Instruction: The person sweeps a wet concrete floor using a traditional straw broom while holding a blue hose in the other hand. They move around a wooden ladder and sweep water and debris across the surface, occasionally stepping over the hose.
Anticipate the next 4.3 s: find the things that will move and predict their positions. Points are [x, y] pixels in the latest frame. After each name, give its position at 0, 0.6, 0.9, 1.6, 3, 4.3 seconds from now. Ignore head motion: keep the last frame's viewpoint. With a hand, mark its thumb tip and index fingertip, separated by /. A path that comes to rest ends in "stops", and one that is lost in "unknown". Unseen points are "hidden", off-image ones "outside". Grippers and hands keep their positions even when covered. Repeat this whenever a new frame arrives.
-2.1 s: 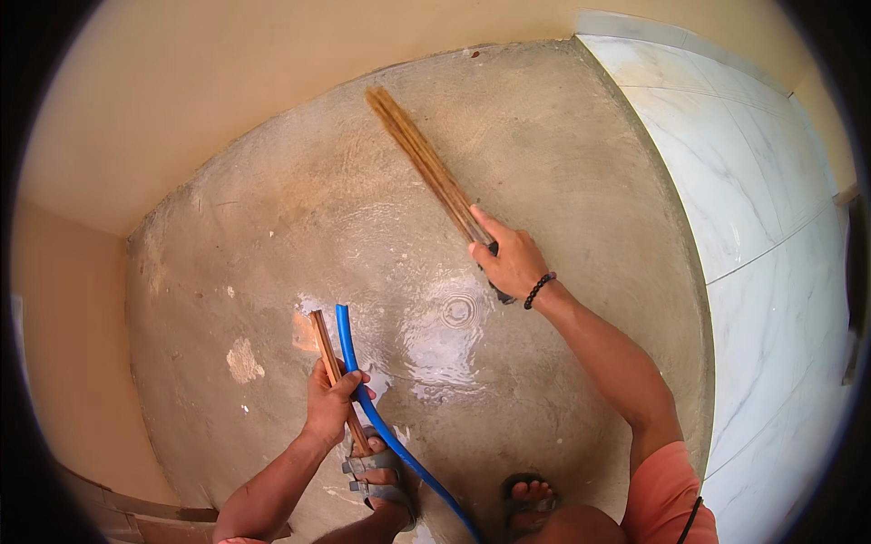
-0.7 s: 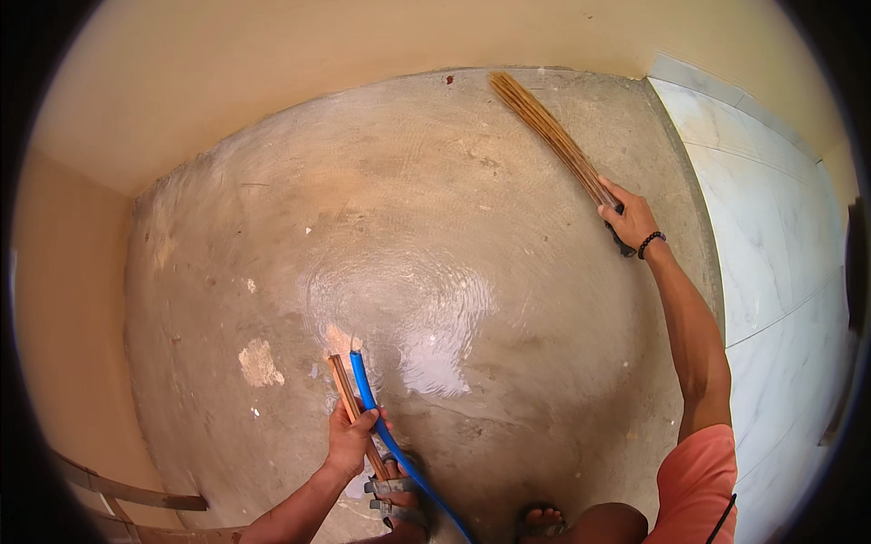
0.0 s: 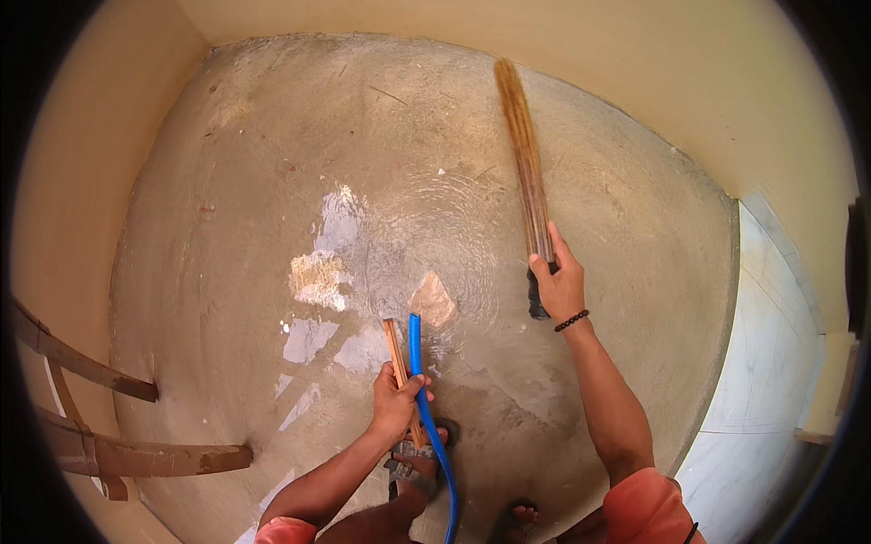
straw hand broom with black handle: [528, 184] [397, 237] [508, 281] [572, 302] [281, 248] [355, 142]
blue water hose: [429, 422] [412, 444] [413, 446] [401, 450] [354, 476] [387, 413]
short wooden stick: [401, 377] [373, 392] [369, 397] [358, 414] [324, 473] [370, 402]
left hand: [419, 377]/[409, 372] [389, 388]/[380, 386] [382, 390]/[373, 389] [369, 405]/[362, 404] [330, 462]/[329, 459] [382, 400]/[375, 398]
right hand: [533, 260]/[549, 227] [427, 314]/[445, 274] [484, 349]/[512, 320] [552, 387]/[574, 358] [340, 281]/[328, 254] [417, 155]/[405, 134]

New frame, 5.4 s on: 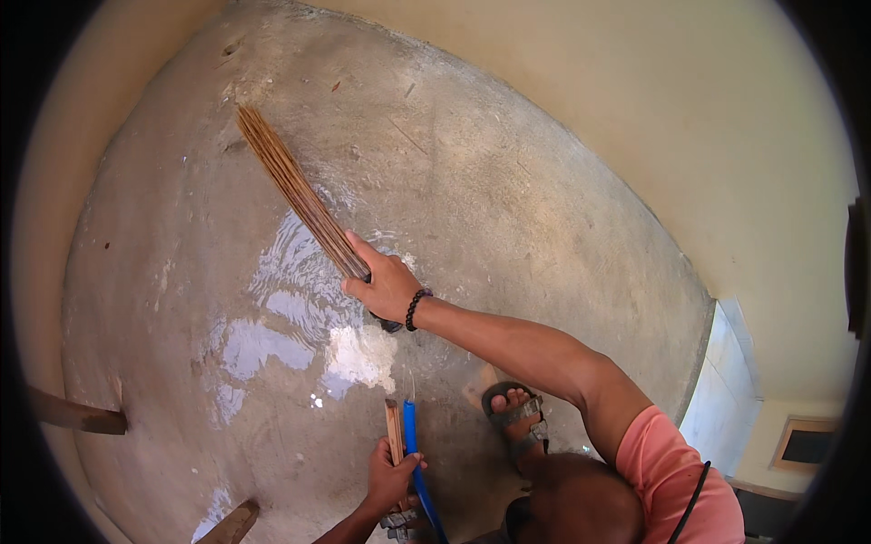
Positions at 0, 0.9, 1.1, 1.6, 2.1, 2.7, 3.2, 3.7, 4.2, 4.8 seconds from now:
straw hand broom with black handle: [309, 211] [387, 162] [507, 210] [329, 166] [387, 375] [264, 379] [225, 258] [187, 406] [210, 318] [297, 155]
blue water hose: [418, 476] [405, 479] [402, 474] [404, 476] [391, 487] [388, 491] [384, 492] [390, 493] [388, 488] [394, 474]
short wooden stick: [396, 446] [372, 462] [370, 456] [372, 458] [357, 481] [354, 490] [355, 496] [360, 495] [354, 492] [360, 469]
left hand: [417, 454]/[406, 447] [392, 462]/[381, 462] [391, 457]/[380, 455] [391, 462]/[379, 461] [370, 475]/[360, 475] [364, 481]/[354, 482] [365, 488]/[351, 485] [369, 487]/[358, 487] [366, 484]/[355, 485] [370, 463]/[361, 461]
right hand: [356, 286]/[367, 233] [448, 228]/[446, 186] [526, 282]/[529, 250] [372, 249]/[372, 203] [463, 319]/[429, 318] [352, 373]/[313, 349] [269, 281]/[247, 252] [225, 379]/[201, 368] [295, 305]/[264, 284] [382, 177]/[357, 154]

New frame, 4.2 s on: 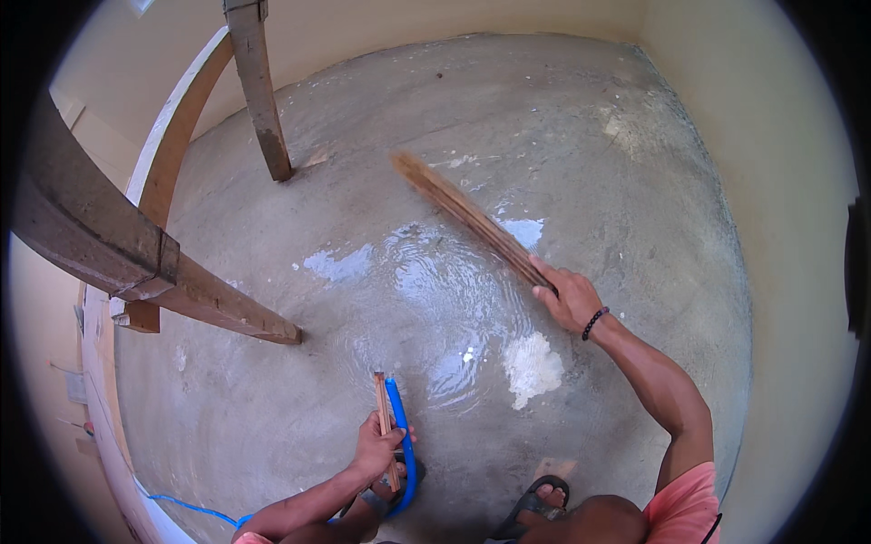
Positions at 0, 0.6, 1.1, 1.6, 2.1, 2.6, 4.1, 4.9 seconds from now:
straw hand broom with black handle: [480, 224] [634, 215] [643, 183] [636, 137] [654, 150] [517, 395] [532, 198] [554, 213]
blue water hose: [408, 452] [426, 450] [427, 453] [428, 458] [433, 454] [449, 443] [435, 452] [437, 460]
short wooden stick: [385, 424] [413, 420] [418, 425] [416, 433] [426, 428] [441, 432] [428, 423] [281, 466]
left hand: [401, 432]/[394, 422] [425, 425]/[421, 417] [430, 436]/[426, 428] [430, 442]/[425, 433] [439, 440]/[434, 431] [448, 450]/[436, 439] [441, 433]/[427, 424] [301, 472]/[287, 474]
right hand: [543, 292]/[540, 256] [658, 288]/[660, 258] [657, 245]/[661, 215] [644, 174]/[648, 153] [661, 195]/[666, 174] [607, 416]/[591, 396] [538, 245]/[544, 216] [582, 274]/[584, 237]

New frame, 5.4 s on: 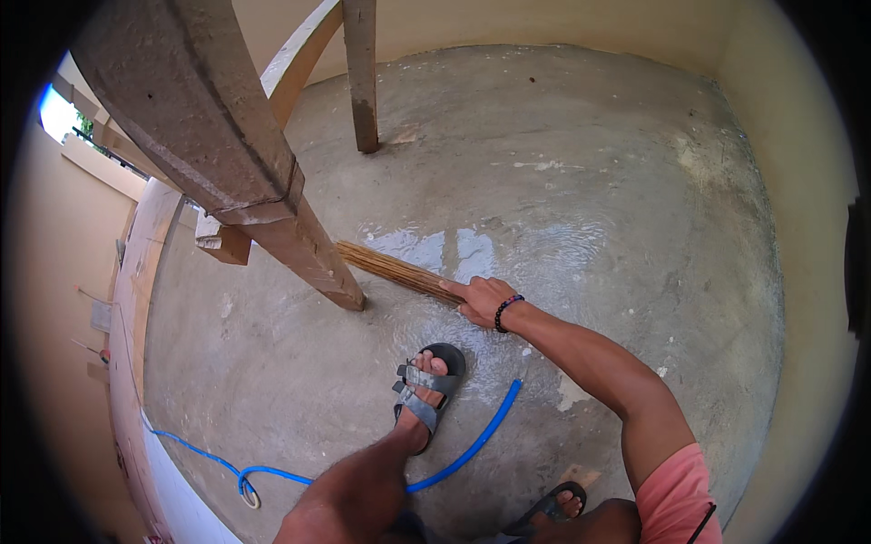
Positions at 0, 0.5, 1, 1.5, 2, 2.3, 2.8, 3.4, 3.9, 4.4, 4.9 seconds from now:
straw hand broom with black handle: [408, 275] [593, 169] [716, 234] [713, 332] [722, 306] [666, 285] [533, 356] [298, 409] [262, 299] [284, 236] [225, 285]
blue water hose: [470, 452] [470, 452] [470, 452] [470, 452] [269, 499] [349, 458] [268, 410] [211, 399] [195, 384] [218, 337] [182, 319]
short wooden stick: [339, 450] [371, 469] [402, 484] [397, 482] [349, 490] [321, 493] [270, 443] [216, 431] [184, 403] [194, 377] [163, 348]
left hand: [405, 431]/[393, 429] [423, 415]/[411, 407] [409, 413]/[399, 400] [377, 434]/[366, 417] [377, 491]/[366, 470] [331, 496]/[323, 478] [275, 448]/[266, 437] [219, 441]/[215, 428] [189, 410]/[187, 398] [197, 390]/[192, 376] [166, 356]/[158, 341]
right hand: [471, 305]/[451, 277] [606, 226]/[614, 195] [707, 298]/[721, 272] [694, 401]/[713, 376] [702, 348]/[715, 330] [665, 355]/[674, 329] [604, 421]/[600, 387] [356, 417]/[332, 402] [285, 330]/[280, 302] [291, 261]/[295, 238] [241, 305]/[239, 283]

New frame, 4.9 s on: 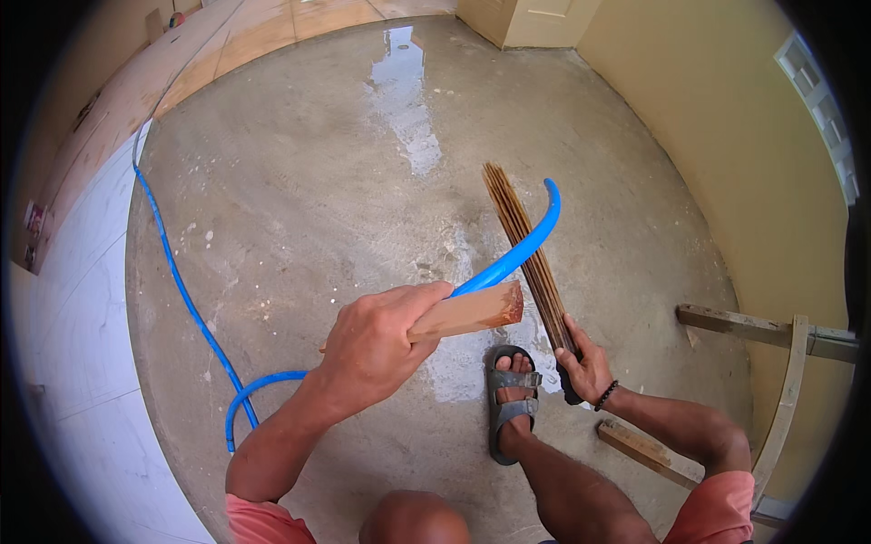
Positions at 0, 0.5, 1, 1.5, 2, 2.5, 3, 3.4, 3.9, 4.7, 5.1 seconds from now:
straw hand broom with black handle: [539, 279] [501, 203] [542, 160] [359, 109] [449, 104] [438, 86] [423, 94] [467, 121] [538, 142] [529, 115] [441, 53]
blue water hose: [490, 276] [397, 192] [392, 160] [392, 143] [386, 149] [362, 138] [375, 139] [384, 140] [415, 108] [416, 103] [380, 111]
short wooden stick: [449, 317] [350, 200] [345, 167] [343, 135] [329, 137] [321, 140] [330, 139] [364, 134] [408, 121] [380, 108] [338, 108]
left hand: [431, 330]/[444, 288] [339, 205]/[359, 183] [347, 165]/[353, 141] [342, 138]/[351, 112] [335, 134]/[341, 112] [325, 139]/[326, 120] [339, 135]/[339, 117] [361, 142]/[367, 117] [401, 130]/[403, 112] [371, 116]/[386, 102] [335, 114]/[347, 103]
right hand: [559, 351]/[566, 314] [506, 253]/[516, 239] [544, 212]/[557, 201] [388, 140]/[396, 125] [430, 142]/[451, 137] [424, 113]/[439, 110] [420, 115]/[436, 115] [461, 150]/[479, 149] [513, 147]/[525, 161] [489, 142]/[498, 143] [442, 82]/[455, 76]

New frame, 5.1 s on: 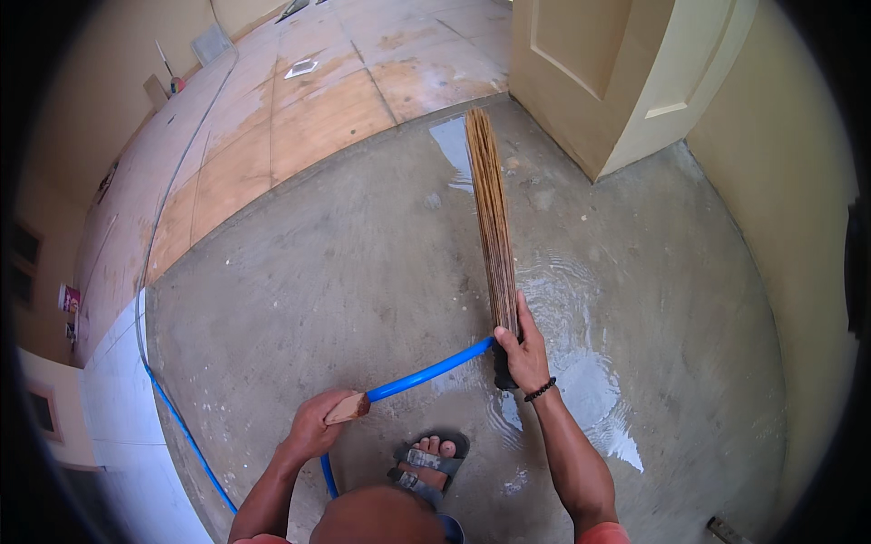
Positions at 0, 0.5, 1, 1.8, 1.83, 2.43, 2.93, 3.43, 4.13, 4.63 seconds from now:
straw hand broom with black handle: [495, 245] [434, 255] [453, 207] [459, 204] [458, 202] [465, 207] [515, 273] [593, 366] [644, 468] [621, 528]
blue water hose: [406, 382] [341, 376] [338, 366] [349, 360] [348, 361] [348, 362] [364, 360] [442, 390] [513, 430] [544, 396]
short wooden stick: [343, 409] [283, 411] [265, 404] [273, 398] [273, 398] [271, 404] [286, 401] [358, 395] [442, 411] [487, 401]
left hand: [341, 420]/[353, 397] [292, 414]/[295, 393] [283, 398]/[284, 386] [285, 400]/[289, 375] [286, 401]/[289, 376] [284, 403]/[289, 377] [311, 407]/[314, 376] [379, 410]/[395, 386] [448, 425]/[472, 415] [481, 424]/[512, 393]
right hand: [499, 331]/[521, 294] [424, 310]/[448, 292] [428, 246]/[457, 236] [463, 242]/[478, 232] [465, 241]/[480, 233] [443, 229]/[469, 223] [467, 310]/[493, 309] [551, 415]/[574, 410] [600, 519]/[628, 511] outside

